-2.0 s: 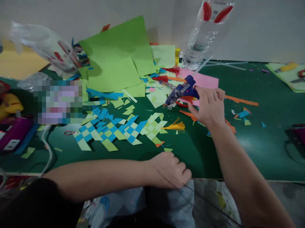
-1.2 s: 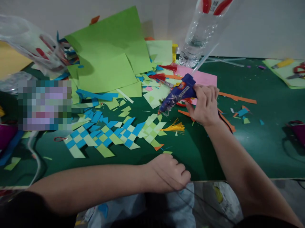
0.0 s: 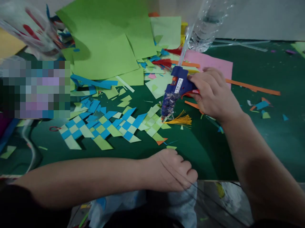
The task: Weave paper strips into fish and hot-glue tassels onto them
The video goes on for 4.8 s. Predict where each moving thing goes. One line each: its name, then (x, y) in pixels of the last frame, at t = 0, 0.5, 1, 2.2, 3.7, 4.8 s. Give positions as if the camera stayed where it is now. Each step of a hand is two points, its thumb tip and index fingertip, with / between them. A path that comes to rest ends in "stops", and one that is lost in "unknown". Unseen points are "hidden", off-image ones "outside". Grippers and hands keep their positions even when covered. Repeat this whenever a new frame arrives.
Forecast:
right hand: (187, 93)/(181, 80) (189, 93)/(184, 78) (190, 94)/(184, 80) (190, 95)/(180, 83) (193, 91)/(184, 78) (185, 103)/(192, 72)

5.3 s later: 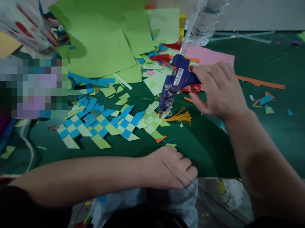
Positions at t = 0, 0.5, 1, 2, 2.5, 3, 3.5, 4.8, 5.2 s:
blue hot glue gun: (177, 79) (174, 81) (174, 83) (173, 83) (173, 82) (172, 82) (172, 83) (180, 76) (179, 78)
left hand: (190, 170)/(181, 173) (189, 170)/(181, 173) (190, 171)/(181, 173) (161, 152)/(156, 150) (141, 132)/(141, 127) stops
right hand: (188, 97)/(188, 68) (186, 93)/(181, 73) (187, 92)/(184, 73) (188, 92)/(182, 75) (189, 92)/(183, 74) (188, 92)/(181, 74) (187, 92)/(182, 75) (191, 94)/(192, 65) (195, 92)/(193, 68)

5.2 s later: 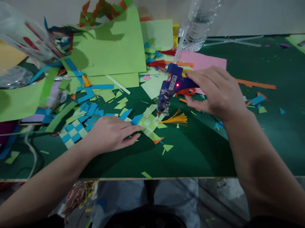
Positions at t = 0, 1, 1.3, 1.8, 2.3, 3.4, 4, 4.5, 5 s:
blue hot glue gun: (173, 83) (190, 69) (186, 71) (174, 81) (173, 86) (171, 89) (171, 89) (168, 91) (169, 91)
right hand: (189, 95)/(184, 74) (189, 86)/(201, 71) (186, 89)/(197, 70) (187, 95)/(179, 78) (192, 93)/(180, 83) (191, 95)/(182, 80) (190, 94)/(183, 81) (186, 98)/(174, 84) (187, 97)/(177, 83)

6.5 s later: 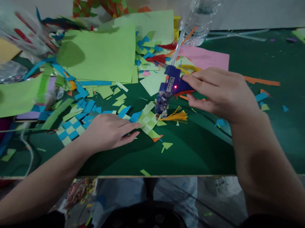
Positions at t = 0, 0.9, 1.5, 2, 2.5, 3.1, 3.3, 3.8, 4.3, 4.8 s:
blue hot glue gun: (171, 85) (168, 88) (166, 88) (173, 79) (175, 81) (172, 85) (172, 85) (172, 83) (188, 59) (221, 41)
right hand: (190, 93)/(180, 80) (189, 94)/(177, 82) (186, 96)/(179, 82) (190, 93)/(185, 73) (192, 93)/(184, 77) (191, 93)/(181, 81) (190, 94)/(180, 82) (190, 93)/(180, 80) (195, 84)/(201, 47) (215, 68)/(236, 33)

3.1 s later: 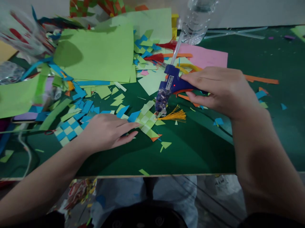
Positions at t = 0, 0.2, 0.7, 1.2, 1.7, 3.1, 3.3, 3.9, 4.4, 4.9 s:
blue hot glue gun: (170, 84) (169, 84) (169, 82) (185, 57) (218, 39) hidden (233, 58) (232, 57) (227, 64) (250, 59)
chain of blue and green woven paper fish: (121, 113) (121, 113) (121, 113) (121, 113) (121, 113) (121, 113) (114, 122) (114, 115) (113, 110) (98, 101)
left hand: (135, 131)/(139, 127) (135, 131)/(138, 127) (135, 131)/(138, 126) (135, 131)/(138, 127) (134, 130)/(137, 126) (124, 164)/(125, 154) (122, 156)/(118, 133) (132, 152)/(127, 125) (132, 143)/(129, 119) (130, 121)/(133, 116)
right hand: (189, 92)/(179, 80) (188, 92)/(178, 80) (188, 92)/(178, 79) (193, 83)/(198, 44) (213, 66)/(234, 31) unknown

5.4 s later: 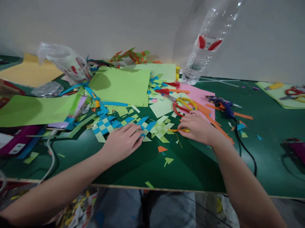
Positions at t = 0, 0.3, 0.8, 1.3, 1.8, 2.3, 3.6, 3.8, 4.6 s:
yellow tassel: (181, 130) (181, 131) (180, 130) (180, 131) (178, 129) (178, 128) (179, 127) (178, 127) (173, 127)
right hand: (180, 129)/(180, 132) (175, 138)/(178, 130) (181, 130)/(180, 132) (179, 130)/(180, 133) (178, 127)/(180, 130) (178, 128)/(179, 130) (181, 127)/(181, 129) (181, 126)/(182, 128) (173, 127)/(173, 128)

